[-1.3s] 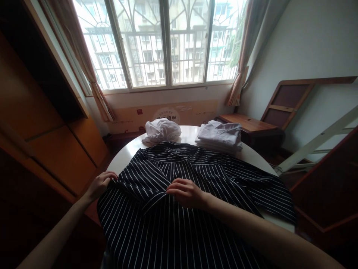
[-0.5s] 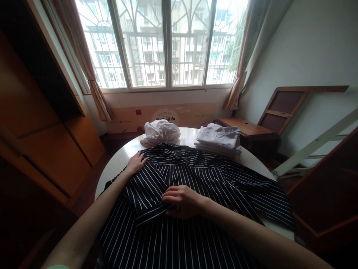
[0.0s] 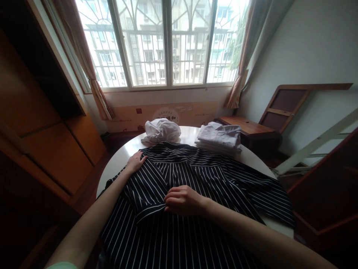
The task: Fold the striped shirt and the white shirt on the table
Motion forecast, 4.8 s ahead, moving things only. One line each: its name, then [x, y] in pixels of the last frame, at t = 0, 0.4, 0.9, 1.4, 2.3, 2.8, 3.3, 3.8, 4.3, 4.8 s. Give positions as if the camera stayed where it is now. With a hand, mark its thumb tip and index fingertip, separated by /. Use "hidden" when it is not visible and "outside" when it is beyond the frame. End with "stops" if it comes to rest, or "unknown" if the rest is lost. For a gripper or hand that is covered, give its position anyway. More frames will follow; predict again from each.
black shirt with white stripes: [182, 202] [181, 201] [180, 202] [182, 202] [180, 204] [179, 204] [177, 205] [177, 205] [177, 209] [177, 210]
left hand: [146, 156]/[143, 152] [146, 157]/[143, 153] [144, 158]/[142, 153] [144, 158]/[142, 153] [144, 158]/[143, 153] [144, 158]/[142, 153] [144, 158]/[142, 153] [152, 163]/[154, 154] [183, 234]/[195, 236] [108, 192]/[107, 184]
right hand: [167, 207]/[168, 206] [181, 171]/[183, 163] [194, 169]/[194, 161] [245, 169]/[249, 168] [245, 158]/[249, 158] [214, 168]/[211, 164] [205, 166]/[204, 169] [233, 196]/[224, 182] [247, 200]/[241, 195] [245, 198]/[244, 197]

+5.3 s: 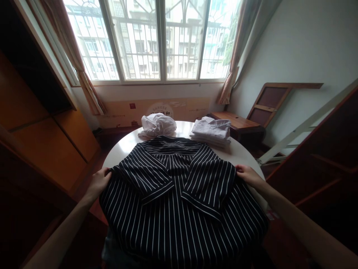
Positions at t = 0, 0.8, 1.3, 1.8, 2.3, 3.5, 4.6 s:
left hand: [113, 172]/[112, 173] [113, 178]/[110, 181] [117, 181]/[110, 187] [113, 179]/[111, 182] [111, 184]/[110, 186] [115, 186]/[113, 187] [111, 178]/[110, 179]
right hand: [232, 172]/[231, 172] [230, 174]/[232, 173] [234, 180]/[231, 176] [233, 181]/[234, 176] [232, 181]/[233, 177] [234, 177]/[233, 173] [235, 178]/[235, 173]

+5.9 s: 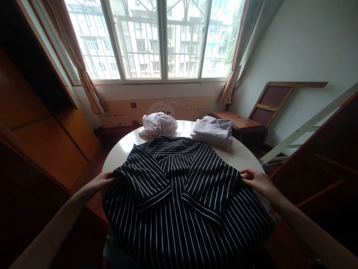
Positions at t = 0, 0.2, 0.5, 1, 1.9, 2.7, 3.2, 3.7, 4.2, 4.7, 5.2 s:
left hand: [123, 178]/[124, 179] [121, 178]/[120, 177] [119, 178]/[117, 177] [121, 176]/[125, 182] [117, 184]/[117, 183] [118, 181]/[120, 179] [115, 181]/[116, 182] [117, 182]/[116, 181] [117, 180]/[116, 179] [146, 203]/[162, 189] [151, 202]/[165, 193]
right hand: [238, 178]/[239, 175] [240, 177]/[240, 174] [241, 176]/[243, 174] [239, 178]/[240, 179] [241, 175]/[247, 179] [240, 179]/[243, 183] [243, 176]/[246, 180] unknown

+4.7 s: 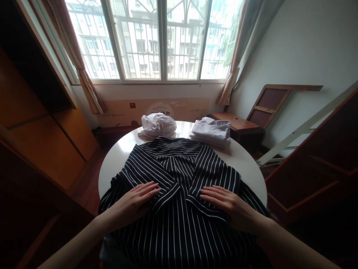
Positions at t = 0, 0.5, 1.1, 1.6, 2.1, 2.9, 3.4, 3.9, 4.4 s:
black shirt with white stripes: [178, 194] [178, 192] [176, 192] [178, 191] [178, 191] [177, 194] [175, 195] [173, 191] [172, 188]
left hand: [144, 204]/[161, 190] [150, 203]/[164, 194] [155, 195]/[166, 187] [171, 195]/[178, 180] [171, 196]/[177, 180] [140, 181]/[141, 174] [118, 182]/[124, 181] [153, 152]/[151, 147] [141, 155]/[139, 150]
right hand: [221, 209]/[201, 196] [194, 189]/[187, 180] [187, 194]/[181, 176] [188, 193]/[182, 177] [210, 175]/[208, 165] [206, 164]/[202, 158] [208, 157]/[206, 156] [234, 178]/[237, 182] [231, 162]/[231, 162]

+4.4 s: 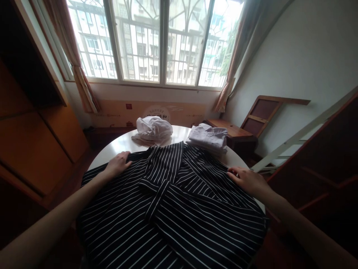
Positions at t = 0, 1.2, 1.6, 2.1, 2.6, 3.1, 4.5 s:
black shirt with white stripes: [165, 200] [163, 194] [163, 196] [171, 197] [171, 193] [170, 196] [169, 188]
left hand: [132, 161]/[131, 155] [108, 170]/[109, 165] [94, 171]/[94, 172] [117, 157]/[118, 157] [141, 145]/[140, 141] [128, 149]/[126, 145] [125, 144]/[126, 144]
right hand: [228, 173]/[228, 173] [197, 152]/[200, 154] [201, 155]/[204, 156] [223, 159]/[226, 161] [232, 156]/[233, 152] [202, 160]/[203, 155] [202, 148]/[200, 148]

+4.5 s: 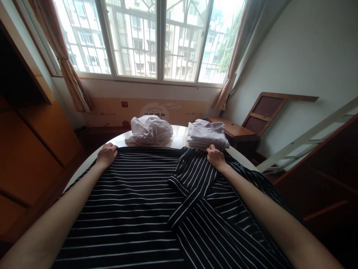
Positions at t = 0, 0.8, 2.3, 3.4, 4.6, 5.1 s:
black shirt with white stripes: [171, 203] [172, 216] [173, 234] [170, 222] [172, 216] [170, 216]
left hand: [116, 150]/[118, 149] [101, 147]/[102, 145] [85, 184]/[95, 174] [111, 176]/[107, 166] [84, 186]/[101, 171] [81, 177]/[96, 166]
right hand: [209, 153]/[206, 152] [226, 152]/[221, 149] [235, 183]/[231, 179] [225, 169]/[228, 163] [248, 189]/[240, 181] [248, 187]/[242, 183]

